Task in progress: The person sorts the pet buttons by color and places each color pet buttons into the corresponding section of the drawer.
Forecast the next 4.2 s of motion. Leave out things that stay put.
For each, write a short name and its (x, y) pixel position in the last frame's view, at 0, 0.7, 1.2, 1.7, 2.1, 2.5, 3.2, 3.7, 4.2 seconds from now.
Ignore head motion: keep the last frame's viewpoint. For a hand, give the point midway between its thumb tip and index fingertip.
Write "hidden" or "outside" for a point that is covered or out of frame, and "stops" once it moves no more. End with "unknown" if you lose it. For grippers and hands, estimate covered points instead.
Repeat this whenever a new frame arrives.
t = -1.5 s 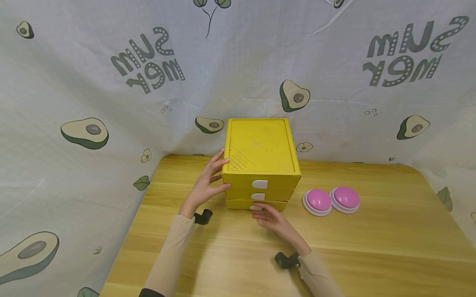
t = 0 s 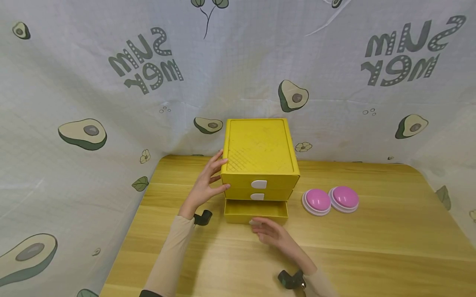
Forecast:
yellow drawer with white handle: (256, 212) (256, 221) (257, 226) stops
right hand: (265, 229) (266, 250) (266, 260) (267, 267) (265, 269) (270, 268) (307, 228) (324, 213) (329, 206)

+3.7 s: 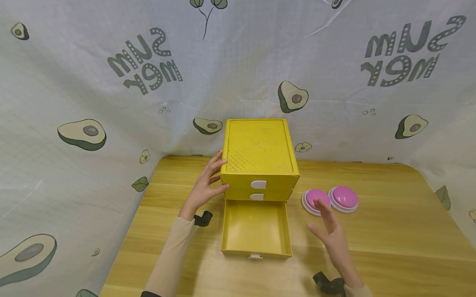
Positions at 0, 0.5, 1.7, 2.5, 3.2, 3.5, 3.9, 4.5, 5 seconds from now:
pink pet button with white base: (316, 201) (316, 201) (316, 202) (315, 204) (317, 204) (313, 208) (299, 215) (270, 225) (252, 227)
right hand: (323, 214) (329, 207) (329, 200) (329, 202) (331, 203) (327, 208) (314, 216) (281, 225) (261, 226)

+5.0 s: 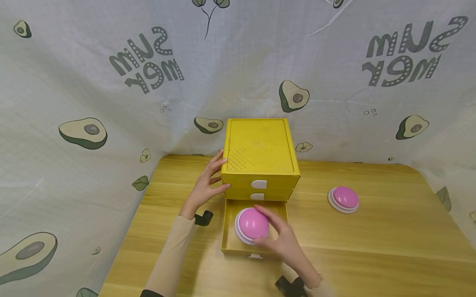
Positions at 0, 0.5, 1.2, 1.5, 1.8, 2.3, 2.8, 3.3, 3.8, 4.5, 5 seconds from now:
pink pet button with white base: (252, 226) (243, 230) (241, 236) stops
right hand: (262, 225) (251, 230) (251, 228) (257, 226) (266, 223) (297, 215) (328, 206) (345, 204) (356, 198) stops

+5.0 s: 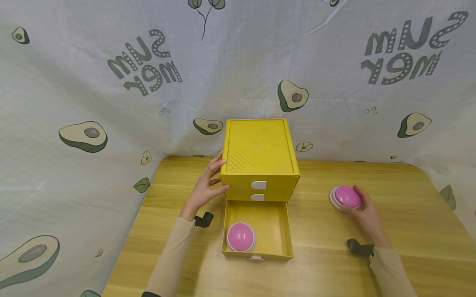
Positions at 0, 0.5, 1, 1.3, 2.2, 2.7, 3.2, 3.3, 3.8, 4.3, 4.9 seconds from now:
pink pet button with white base: (346, 198) (344, 199) (341, 196) (336, 198) (317, 209) (298, 217) (277, 222) (276, 222) (270, 222) (267, 222) (264, 222)
right hand: (360, 196) (359, 196) (357, 194) (352, 198) (332, 209) (313, 217) (292, 222) (290, 222) (282, 221) stops

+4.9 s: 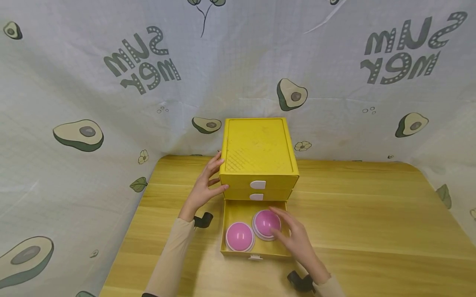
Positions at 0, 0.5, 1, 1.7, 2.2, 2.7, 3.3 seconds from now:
yellow drawer with white handle: (256, 229) (256, 229) (256, 229) (256, 230) (255, 224) (255, 217) hidden
right hand: (279, 221) (273, 258) (266, 273) (265, 270) (263, 259) (263, 241) unknown

